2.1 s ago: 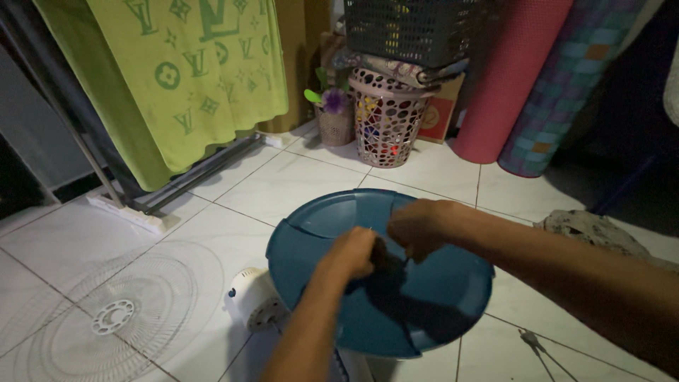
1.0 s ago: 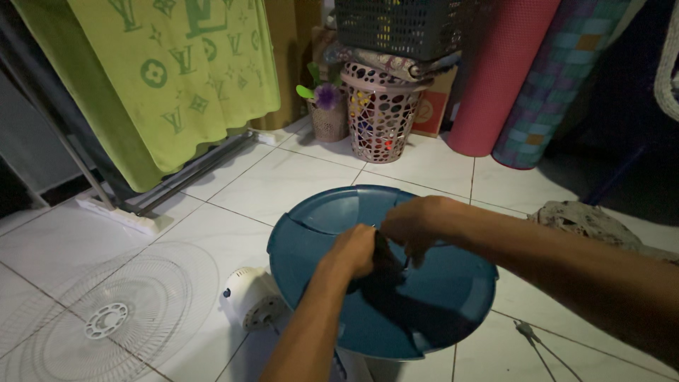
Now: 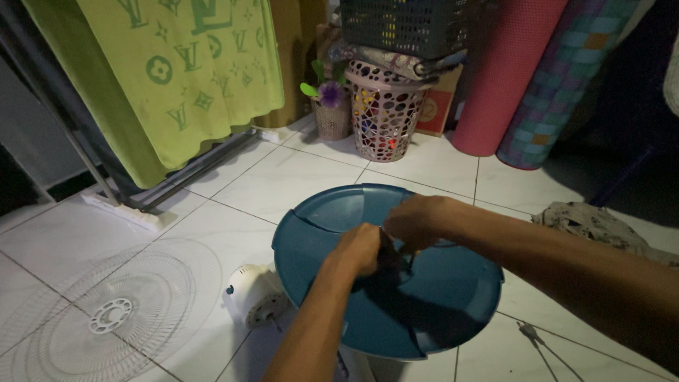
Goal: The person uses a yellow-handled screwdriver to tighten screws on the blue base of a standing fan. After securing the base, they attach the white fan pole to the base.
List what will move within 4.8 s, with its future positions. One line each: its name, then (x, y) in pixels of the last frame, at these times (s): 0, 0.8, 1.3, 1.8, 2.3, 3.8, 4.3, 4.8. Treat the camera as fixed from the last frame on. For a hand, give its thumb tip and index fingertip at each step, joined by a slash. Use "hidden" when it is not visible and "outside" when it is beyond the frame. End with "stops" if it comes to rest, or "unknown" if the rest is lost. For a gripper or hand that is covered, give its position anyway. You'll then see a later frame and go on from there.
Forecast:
round blue fan base: (387, 271) (386, 271) (386, 271) (391, 273) (383, 268) (377, 260) (371, 260) (376, 268)
yellow-handled screwdriver: (414, 253) (405, 255) (408, 256) (414, 260) (416, 252) (437, 239) (422, 277) (394, 291)
right hand: (406, 259)/(400, 254) (408, 267)/(398, 260) (406, 267)/(395, 259) (409, 262)/(403, 256) (419, 262)/(413, 252) (419, 236)/(430, 240) (412, 253)/(422, 237) (412, 257)/(410, 254)

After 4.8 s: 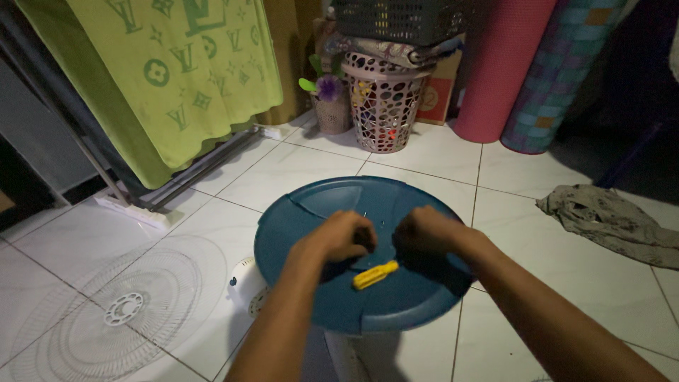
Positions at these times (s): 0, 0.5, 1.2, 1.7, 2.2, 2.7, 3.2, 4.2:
yellow-handled screwdriver: (380, 274) (380, 274) (380, 274) (380, 274) (380, 274) (356, 270) (397, 193) (395, 205)
left hand: (360, 254)/(370, 244) (367, 247)/(365, 230) (361, 250)/(363, 242) (362, 251)/(365, 243) (366, 251)/(367, 240) (363, 246)/(368, 236) (359, 250)/(362, 243) (364, 252)/(365, 247)
right hand: (400, 243)/(399, 240) (394, 239)/(400, 237) (382, 243)/(381, 237) (384, 249)/(381, 245) (382, 252)/(390, 249) (375, 274)/(376, 259) (403, 200)/(406, 181) (398, 207)/(403, 192)

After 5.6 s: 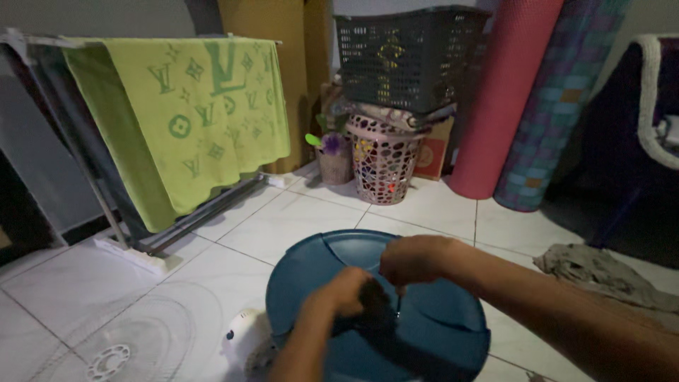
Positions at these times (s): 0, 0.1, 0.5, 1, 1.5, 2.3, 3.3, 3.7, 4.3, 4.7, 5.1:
left hand: (361, 309)/(378, 296) (364, 308)/(381, 294) (362, 309)/(377, 295) (358, 311)/(379, 295) (378, 309)/(380, 297) (353, 304)/(375, 294) stops
right hand: (402, 295)/(400, 286) (411, 300)/(395, 284) (401, 303)/(406, 286) (400, 305)/(404, 284) (406, 298)/(388, 293) (394, 299)/(406, 286) (405, 300)/(391, 290) (411, 310)/(389, 279) (412, 309)/(378, 282) (397, 305)/(391, 290) (405, 305)/(401, 287)

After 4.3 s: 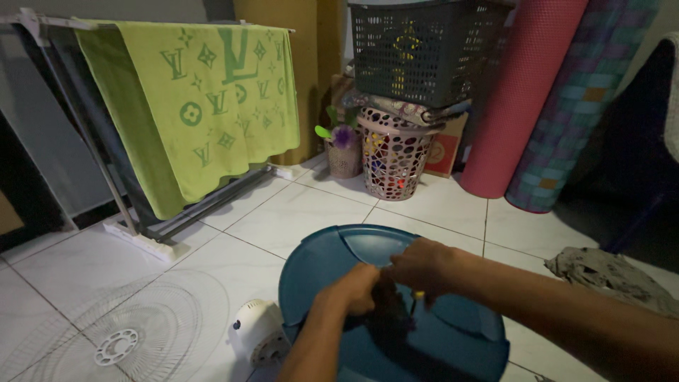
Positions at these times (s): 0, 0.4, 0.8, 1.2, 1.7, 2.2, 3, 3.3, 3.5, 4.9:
yellow-handled screwdriver: (417, 294) (415, 299) (415, 300) (416, 299) (413, 300) (416, 297) (411, 298) (410, 301) (411, 301) (428, 269)
left hand: (370, 302)/(387, 293) (369, 305)/(391, 293) (369, 303)/(390, 292) (371, 302)/(388, 287) (372, 303)/(390, 292) (374, 301)/(384, 289) (371, 299)/(385, 288) (369, 302)/(388, 291) (372, 304)/(386, 295) (384, 314)/(388, 303)
right hand: (428, 308)/(392, 278) (412, 302)/(405, 287) (420, 303)/(416, 285) (425, 313)/(411, 293) (407, 303)/(395, 294) (423, 306)/(407, 290) (413, 308)/(400, 288) (405, 300)/(408, 286) (423, 308)/(399, 295) (426, 275)/(429, 270)

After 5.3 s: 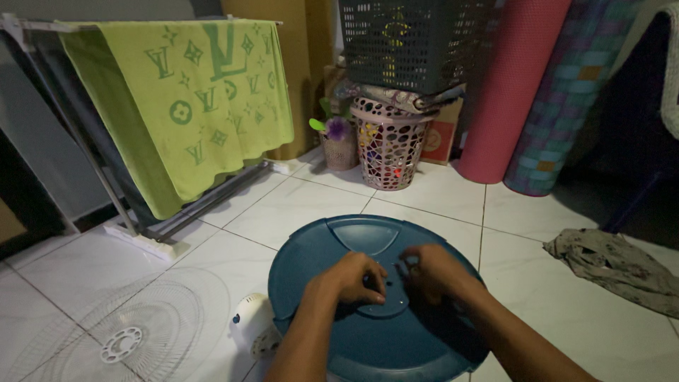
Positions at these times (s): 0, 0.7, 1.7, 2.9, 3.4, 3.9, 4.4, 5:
yellow-handled screwdriver: (412, 270) (387, 257) stops
left hand: (379, 303)/(382, 295) (373, 299)/(381, 287) (371, 292)/(380, 282) (376, 288)/(381, 278) (375, 287)/(381, 276) (383, 288)/(385, 279) (379, 287)/(385, 276) (380, 297)/(386, 286)
right hand: (412, 272)/(404, 258) (398, 289)/(394, 292) (384, 302)/(391, 305) (390, 300)/(402, 305) (389, 294)/(383, 291) (400, 292)/(406, 297) (393, 297)/(401, 300) (400, 261)/(410, 267)

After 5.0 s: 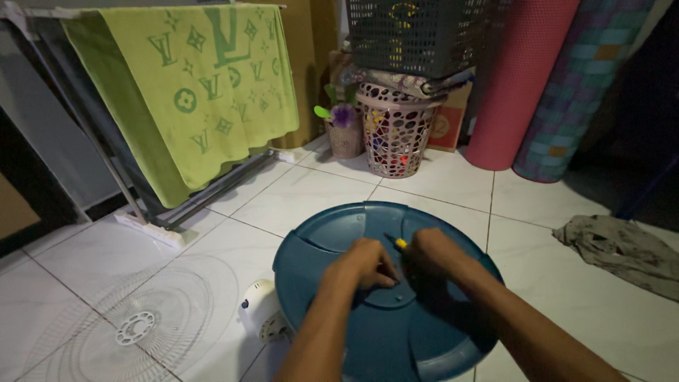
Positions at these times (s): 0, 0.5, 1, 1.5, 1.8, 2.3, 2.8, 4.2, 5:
yellow-handled screwdriver: (401, 244) (422, 262) (419, 265) (416, 268) (417, 268) (399, 259) (398, 283) hidden (393, 281)
left hand: (387, 286)/(393, 275) (387, 283)/(394, 269) (386, 281)/(394, 270) (386, 281)/(395, 270) (387, 281)/(396, 271) (387, 278)/(391, 265) (390, 287)/(391, 269) (373, 275)/(387, 265) (388, 279)/(386, 273)
right hand: (408, 250)/(418, 257) (426, 269)/(422, 259) (419, 282)/(414, 270) (423, 286)/(413, 272) (421, 285)/(416, 271) (404, 276)/(397, 271) (406, 283)/(414, 270) (399, 277)/(403, 271) (417, 289)/(398, 281)

